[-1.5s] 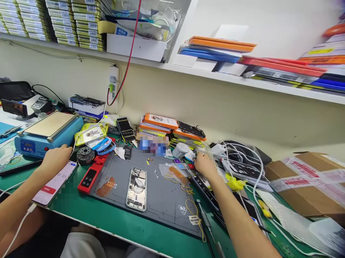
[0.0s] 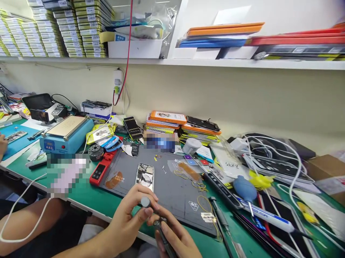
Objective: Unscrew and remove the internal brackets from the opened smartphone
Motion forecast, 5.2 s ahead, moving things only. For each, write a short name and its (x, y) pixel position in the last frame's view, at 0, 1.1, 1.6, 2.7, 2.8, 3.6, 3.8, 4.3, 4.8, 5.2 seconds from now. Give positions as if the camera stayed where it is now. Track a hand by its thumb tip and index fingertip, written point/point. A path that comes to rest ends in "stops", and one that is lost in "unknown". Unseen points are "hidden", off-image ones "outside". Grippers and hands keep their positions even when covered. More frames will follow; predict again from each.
grey precision screwdriver: (165, 240) (177, 226) (185, 195) (177, 208) (174, 209) (174, 201) (182, 200) (181, 194) (176, 195) (175, 198)
grey precision screwdriver: (147, 205) (149, 226) (125, 168) (124, 166) (126, 169) (124, 171) (124, 172) (123, 173) (122, 167) (116, 177)
grey precision screwdriver: (155, 216) (153, 221) (118, 169) hidden hidden hidden hidden (113, 182) stops
left hand: (150, 206)/(157, 211) (151, 218)/(153, 228) (125, 169)/(125, 173) (122, 171)/(122, 169) (121, 169)/(120, 166) (122, 171)/(124, 170) (123, 173)/(124, 166) (117, 177)/(118, 167) (119, 172)/(118, 170) (119, 175)/(123, 176)
right hand: (162, 219)/(152, 206) (170, 214)/(162, 195) (176, 189)/(189, 175) (168, 199)/(167, 192) (166, 201)/(162, 197) (169, 196)/(165, 191) (175, 196)/(173, 186) (180, 196)/(182, 184) (176, 195)/(177, 186) (174, 196)/(174, 187)

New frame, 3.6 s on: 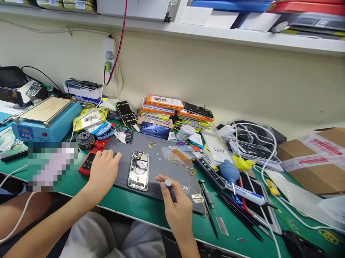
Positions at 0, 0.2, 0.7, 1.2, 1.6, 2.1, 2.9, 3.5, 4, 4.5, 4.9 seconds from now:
grey precision screwdriver: (170, 188) (177, 187) (174, 180) (170, 181) (169, 184) (168, 184) (187, 176) (187, 189) stops
grey precision screwdriver: (116, 160) (116, 161) (115, 163) (114, 156) (107, 167) (111, 171) (114, 168) (134, 194) (196, 184) (212, 188) (216, 192)
grey precision screwdriver: hidden hidden (105, 181) (105, 181) (105, 181) (105, 181) (105, 181) (105, 181) (101, 157) (105, 156) (109, 158)
left hand: (114, 161)/(116, 158) (115, 162)/(116, 155) (108, 167)/(109, 156) (110, 161)/(110, 159) (111, 165)/(115, 166) (117, 171)/(116, 174) (114, 170)/(115, 170) (140, 197)/(140, 193) (107, 171)/(112, 167) (100, 174)/(117, 163) (99, 176)/(117, 165)
right hand: (163, 183)/(158, 178) (169, 182)/(166, 172) (173, 181)/(174, 169) (169, 181)/(169, 172) (168, 182)/(166, 173) (168, 183)/(165, 174) (184, 175)/(184, 167) (137, 200)/(135, 181) (192, 182)/(192, 177) (203, 186)/(204, 181) (209, 190)/(210, 183)

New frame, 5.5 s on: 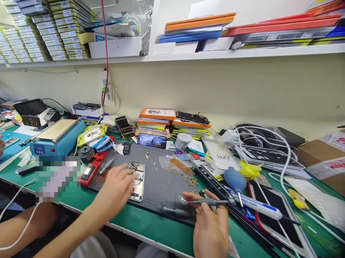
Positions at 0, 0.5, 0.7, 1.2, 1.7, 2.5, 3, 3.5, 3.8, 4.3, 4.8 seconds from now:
grey precision screwdriver: (172, 211) (190, 229) (190, 228) (195, 229) (122, 171) hidden hidden (112, 156) stops
grey precision screwdriver: (211, 202) (212, 201) (219, 205) (225, 213) (225, 214) (225, 214) (225, 214) (213, 208) (186, 200) (145, 179) (140, 180)
left hand: (131, 184)/(139, 179) (190, 245)/(185, 233) outside/(190, 240) (203, 249)/(196, 241) (122, 185)/(127, 184) (114, 171)/(116, 164) (109, 163)/(113, 159) (112, 163)/(117, 159) (113, 175)/(122, 171) (106, 180)/(114, 171) (100, 193)/(101, 170)
right hand: (202, 199)/(204, 192) (199, 198)/(204, 192) (206, 202)/(213, 196) (216, 209)/(219, 203) (220, 211)/(222, 206) (219, 211)/(220, 205) (221, 212)/(220, 204) (209, 203)/(206, 201) (182, 198)/(187, 197) (144, 179)/(157, 165) (138, 185)/(144, 171)

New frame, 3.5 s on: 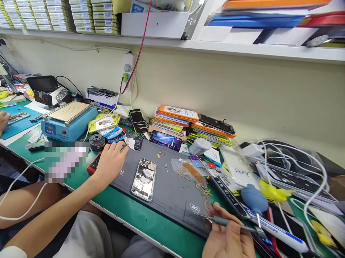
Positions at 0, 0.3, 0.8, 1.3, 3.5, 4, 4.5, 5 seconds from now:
grey precision screwdriver: (233, 224) (198, 207) (160, 178) (153, 179) (150, 179) (159, 180) (158, 185) (155, 184)
left hand: (122, 154)/(128, 151) (123, 167)/(133, 165) (115, 171)/(126, 164) (110, 183)/(113, 161) (97, 198)/(111, 196) (140, 182)/(141, 187) (136, 176)/(134, 184) (135, 174)/(129, 186)
right hand: (231, 218)/(222, 213) (196, 206)/(198, 203) (160, 178)/(175, 166) (150, 183)/(160, 170) (149, 184)/(159, 168) (161, 183)/(169, 171) (155, 188)/(162, 175) (154, 189)/(161, 175)

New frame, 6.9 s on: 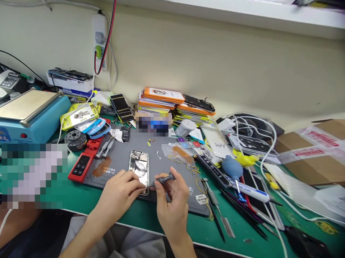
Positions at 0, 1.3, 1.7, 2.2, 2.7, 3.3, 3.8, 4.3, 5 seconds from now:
grey precision screwdriver: (162, 180) (160, 182) (164, 184) (162, 184) (155, 191) (160, 185) (160, 185) (167, 185) (177, 185)
right hand: (157, 183)/(171, 168) (158, 187)/(168, 172) (159, 189)/(174, 176) (158, 189)/(165, 174) (150, 189)/(160, 180) (156, 190)/(165, 176) (157, 189)/(168, 172) (158, 188)/(175, 175) (168, 184)/(189, 173)

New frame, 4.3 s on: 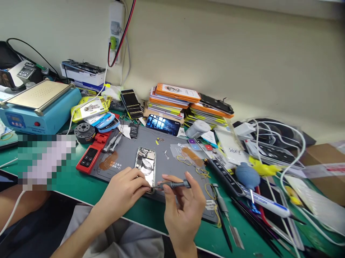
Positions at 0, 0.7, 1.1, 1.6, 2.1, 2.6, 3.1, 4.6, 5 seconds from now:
opened smartphone: (145, 170) (145, 170) (145, 170) (145, 170) (147, 171) (149, 177) stops
grey precision screwdriver: (175, 184) (184, 185) (175, 183) (156, 173) (164, 179) (189, 183) (183, 174) (180, 170) (180, 170)
grey precision screwdriver: (111, 141) (111, 141) (111, 141) (111, 141) (111, 141) (111, 141) (109, 143) (160, 170) (158, 171)
small metal bracket: hidden (143, 186) (121, 161) stops
left hand: (148, 186)/(148, 188) (143, 183)/(146, 187) (117, 157)/(119, 159) (129, 167)/(130, 170) (128, 176)/(139, 165) (112, 156)/(116, 149) (106, 148)/(101, 148) (135, 172)/(138, 175) (133, 174)/(140, 176)
right hand: (164, 186)/(186, 175) (176, 184)/(200, 175) (167, 183)/(188, 171) (148, 177)/(157, 162) (167, 173)/(173, 164) (187, 174)/(195, 161) (184, 174)/(183, 165) (152, 174)/(164, 157) (149, 174)/(161, 160)

